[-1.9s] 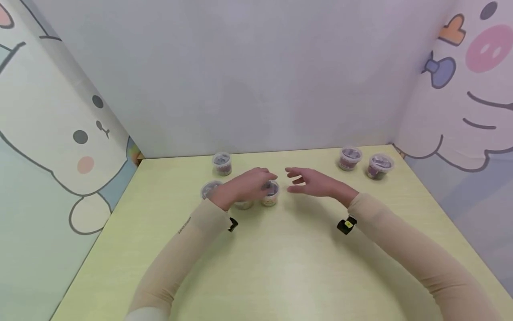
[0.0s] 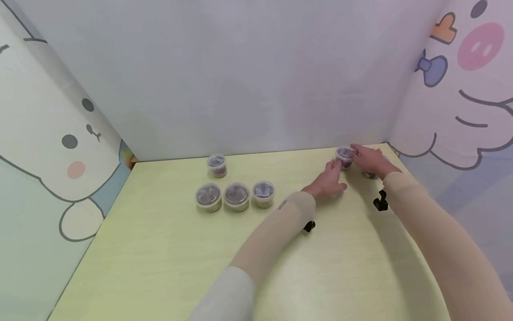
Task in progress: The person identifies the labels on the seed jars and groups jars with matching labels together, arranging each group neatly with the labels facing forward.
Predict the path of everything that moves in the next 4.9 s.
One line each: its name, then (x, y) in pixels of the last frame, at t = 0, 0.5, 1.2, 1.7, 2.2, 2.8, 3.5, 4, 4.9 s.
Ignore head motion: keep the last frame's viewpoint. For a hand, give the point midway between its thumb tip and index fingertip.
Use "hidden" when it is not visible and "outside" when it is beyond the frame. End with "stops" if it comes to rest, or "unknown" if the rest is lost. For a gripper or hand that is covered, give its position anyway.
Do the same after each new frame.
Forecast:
clear seed jar with purple label: (345, 158) (345, 157) (344, 157) (340, 154) (325, 144) (290, 154) (271, 170) (267, 172) (265, 177)
left hand: (346, 171) (347, 170) (346, 169) (339, 162) (326, 142) (286, 147) (265, 169) (262, 173) (262, 178)
right hand: (355, 147) (355, 148) (355, 149) (351, 146) (340, 137) (306, 145) (285, 166) (280, 169) (275, 171)

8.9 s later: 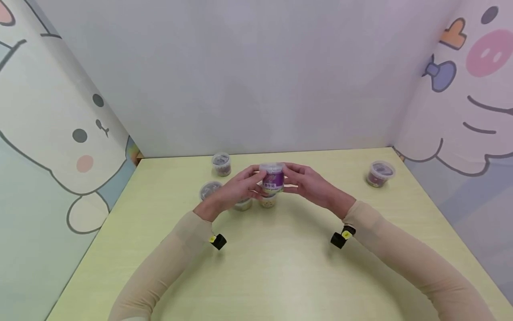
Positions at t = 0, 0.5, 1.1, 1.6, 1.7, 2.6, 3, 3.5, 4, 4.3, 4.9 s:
clear seed jar with purple label: (273, 177) (275, 176) (274, 177) (273, 177) (272, 177) (271, 172) (265, 161) (248, 151) (243, 153) (241, 155) (241, 161)
left hand: (267, 172) (269, 172) (267, 173) (266, 172) (266, 172) (266, 168) (261, 159) (243, 146) (236, 156) stops
right hand: (280, 168) (282, 168) (281, 169) (280, 169) (280, 169) (279, 167) (271, 157) (251, 146) (247, 149) (246, 150) (245, 156)

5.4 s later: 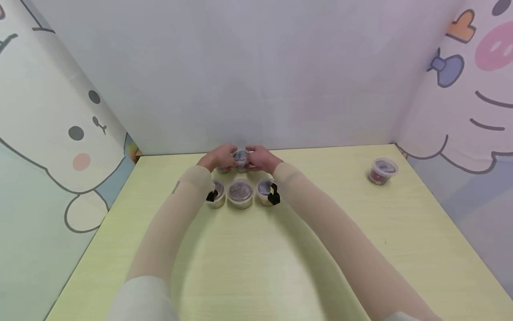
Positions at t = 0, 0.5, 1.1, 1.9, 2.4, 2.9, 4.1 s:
left hand: (237, 160) (237, 157) (238, 161) (249, 158) (287, 150) (336, 162) (383, 180)
right hand: (245, 153) (246, 153) (246, 154) (270, 155) (330, 151) (377, 150) (398, 165)

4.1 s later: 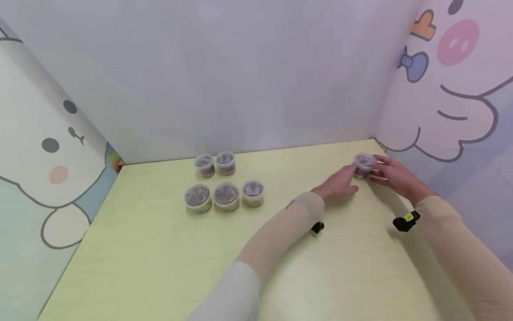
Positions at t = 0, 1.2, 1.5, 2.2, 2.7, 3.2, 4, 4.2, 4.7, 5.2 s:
clear seed jar with purple label: (364, 165) (363, 166) (361, 166) (348, 161) (324, 156) (291, 155) (260, 164) stops
left hand: (362, 174) (362, 175) (359, 175) (346, 167) (323, 161) (285, 157) (250, 157) stops
right hand: (376, 159) (376, 162) (374, 163) (360, 156) (333, 149) (296, 144) (268, 156) stops

